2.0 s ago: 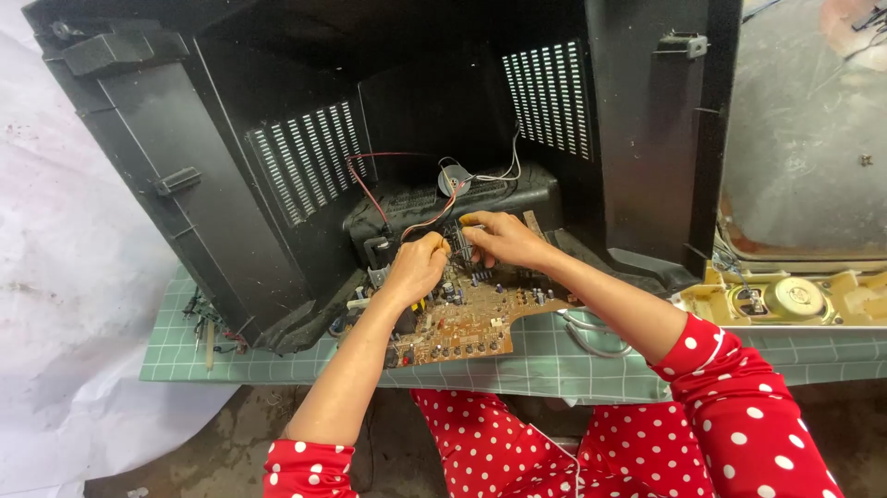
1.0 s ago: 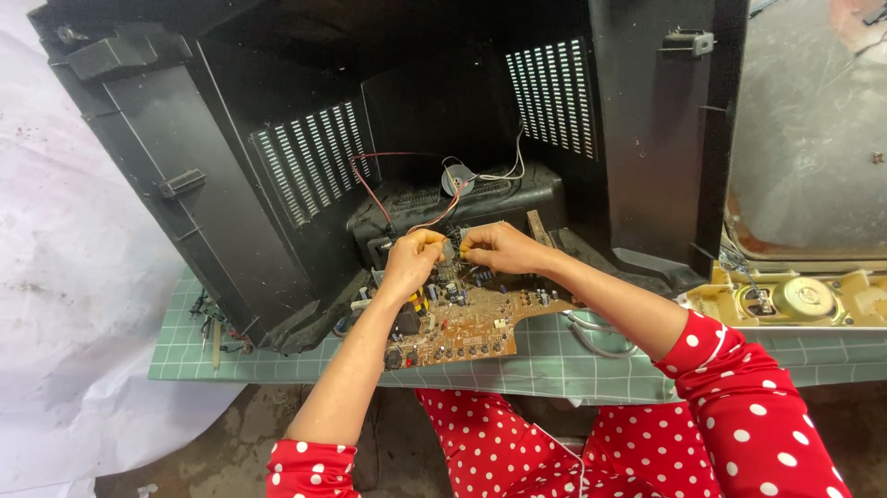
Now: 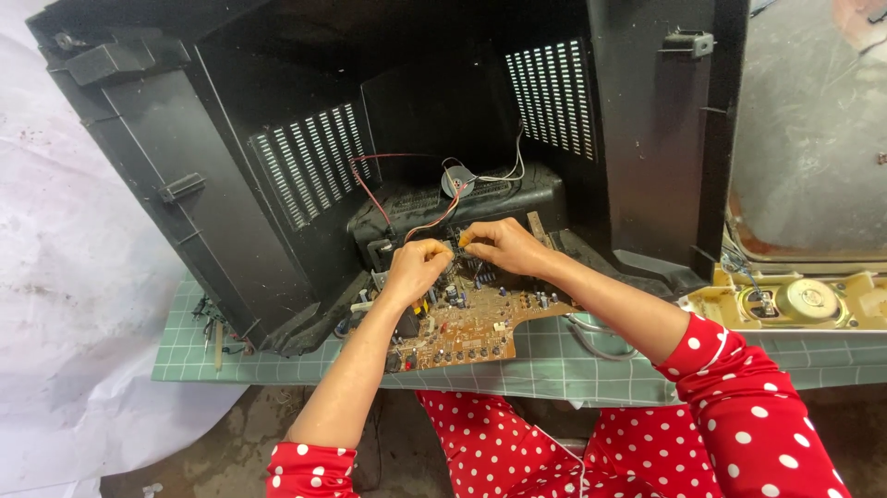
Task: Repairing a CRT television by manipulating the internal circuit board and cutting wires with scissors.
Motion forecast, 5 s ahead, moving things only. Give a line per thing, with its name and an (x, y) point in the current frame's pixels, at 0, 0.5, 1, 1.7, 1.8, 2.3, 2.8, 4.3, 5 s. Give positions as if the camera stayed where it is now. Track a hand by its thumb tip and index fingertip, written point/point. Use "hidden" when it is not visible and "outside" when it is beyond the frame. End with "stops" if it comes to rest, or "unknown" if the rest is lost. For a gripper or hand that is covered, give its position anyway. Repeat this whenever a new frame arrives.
left hand: (448, 261)/(452, 258) (450, 259)/(454, 257) (455, 261)/(458, 258) (254, 409)/(250, 405) (300, 392)/(297, 384) (344, 343)/(343, 335) (353, 375)/(346, 371) (456, 239)/(462, 238) (459, 251)/(460, 254)

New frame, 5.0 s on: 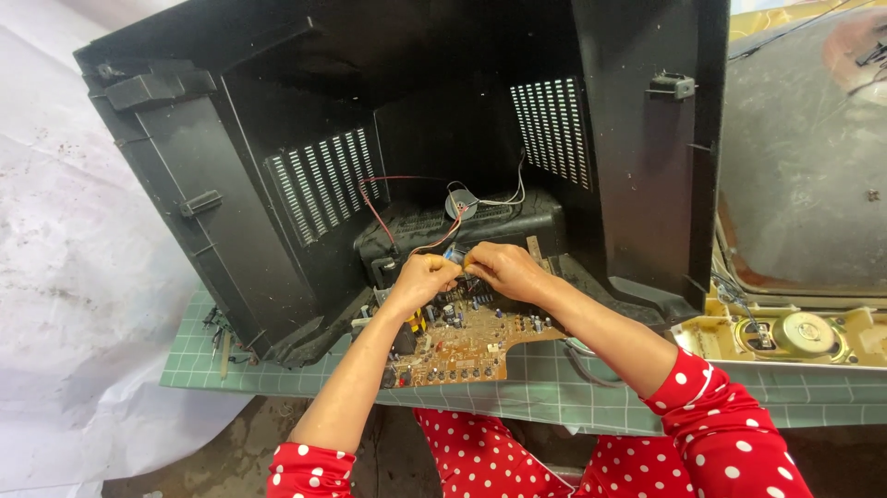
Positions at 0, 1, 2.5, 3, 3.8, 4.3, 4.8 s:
roll of black tape with blue core: (452, 256) (453, 238) (453, 236) (448, 236) (455, 242) (450, 248) (465, 283)
thin circuit board wire: (463, 268) (473, 250) (470, 251) (463, 252) (462, 266) (456, 279) (452, 258)
left hand: (457, 272)/(459, 275) (459, 271)/(463, 269) (456, 264)/(458, 265) (456, 266)/(458, 265) (453, 268)/(458, 266) (439, 262)/(442, 261) (437, 258)/(440, 257)
right hand: (469, 269)/(474, 269) (484, 247)/(478, 243) (478, 246)/(476, 230) (468, 239)/(468, 235) (474, 234)/(472, 234) (470, 238)/(469, 240) (464, 259)/(466, 257)

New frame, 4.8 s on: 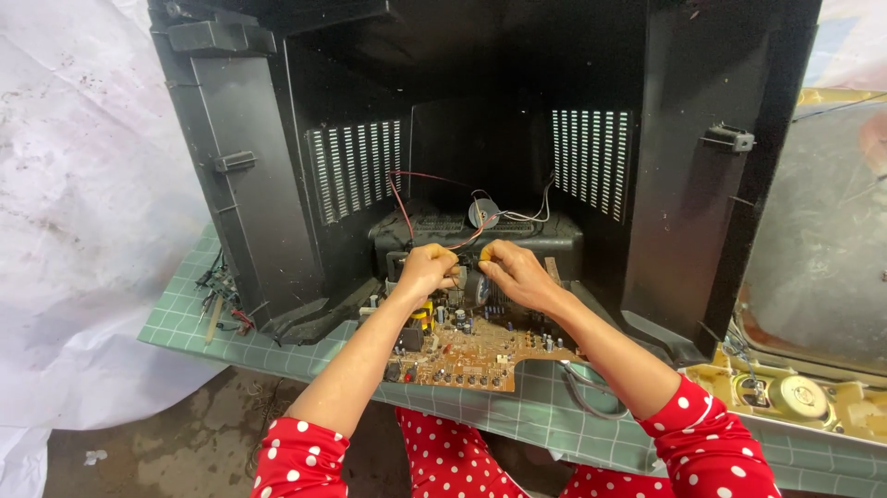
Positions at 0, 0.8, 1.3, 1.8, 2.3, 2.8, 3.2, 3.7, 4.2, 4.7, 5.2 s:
left hand: (452, 258)/(454, 259) (467, 270)/(471, 267) (468, 270)/(473, 268) (469, 272)/(471, 272) (469, 273)/(470, 272) (469, 275)/(472, 273) (468, 275)/(472, 274) (472, 280)/(471, 264) (471, 275)/(470, 271) (470, 275)/(471, 274) (464, 269)/(466, 269)

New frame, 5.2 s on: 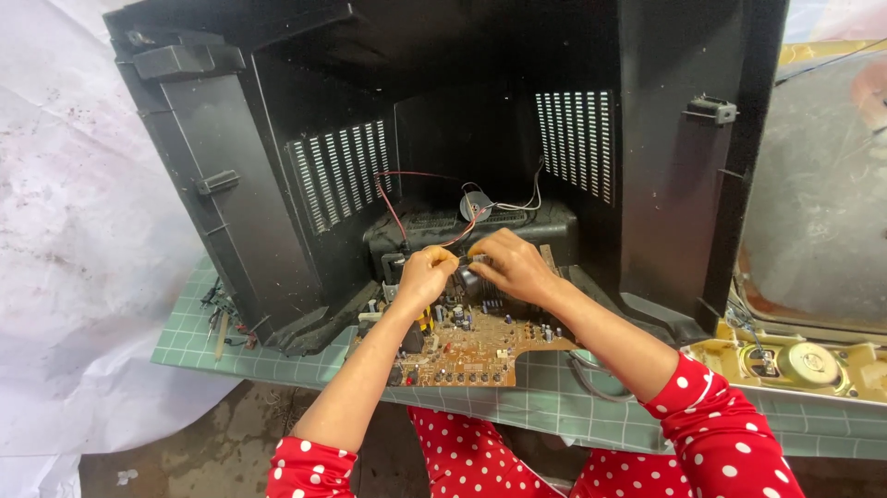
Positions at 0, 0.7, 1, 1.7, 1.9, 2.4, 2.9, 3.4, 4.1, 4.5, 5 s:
right hand: (473, 265)/(474, 254) (480, 259)/(481, 257) (475, 265)/(478, 263) (478, 265)/(483, 266) (478, 265)/(479, 260) (479, 262)/(482, 262) (477, 268)/(479, 266) (587, 358)/(587, 356) (581, 371)/(580, 357) (590, 376)/(587, 352) (589, 374)/(599, 344)

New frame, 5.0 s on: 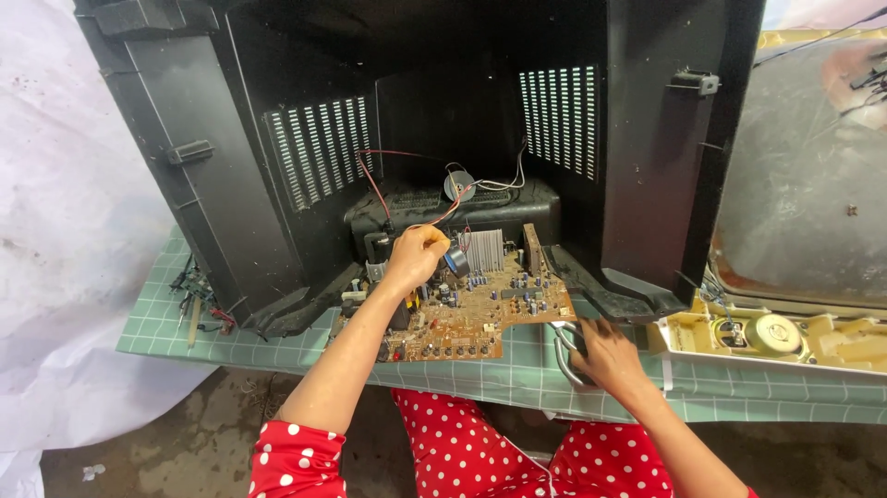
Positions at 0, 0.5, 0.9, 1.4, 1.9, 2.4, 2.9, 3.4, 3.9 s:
grey-handled scissors: (567, 346) (595, 368) (631, 385) (526, 267) (512, 258) (514, 255) (509, 253) stops
right hand: (572, 350)/(581, 322) (600, 394)/(611, 350) (653, 458)/(620, 349) (543, 313)/(531, 244) (525, 291)/(522, 239) (526, 281)/(521, 235) (522, 277)/(514, 234) stops

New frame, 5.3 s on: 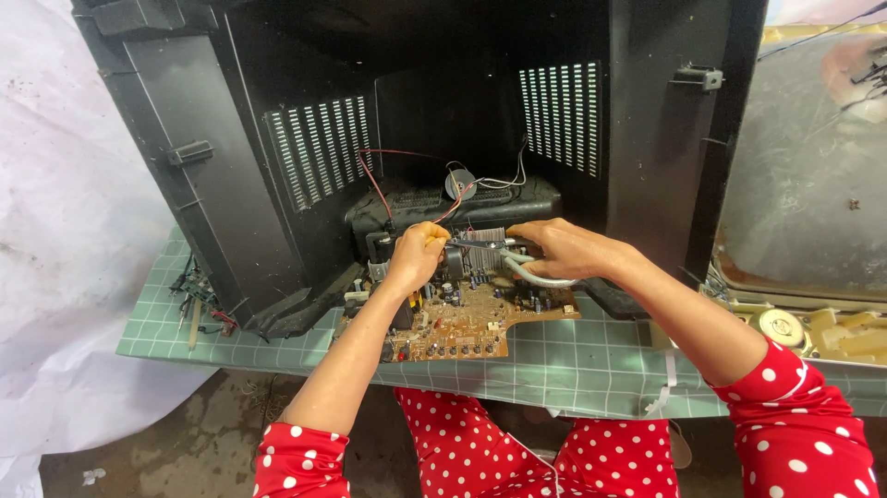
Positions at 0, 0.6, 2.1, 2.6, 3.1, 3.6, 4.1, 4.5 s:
grey-handled scissors: (514, 253) (515, 255) (516, 259) (517, 259) (535, 259) (553, 252) (518, 259) (518, 258)
right hand: (517, 281)/(513, 236) (519, 277)/(511, 237) (516, 301)/(514, 238) (519, 294)/(512, 242) (537, 296)/(534, 239) (556, 299)/(555, 231) (521, 303)/(518, 239) (524, 298)/(520, 239)

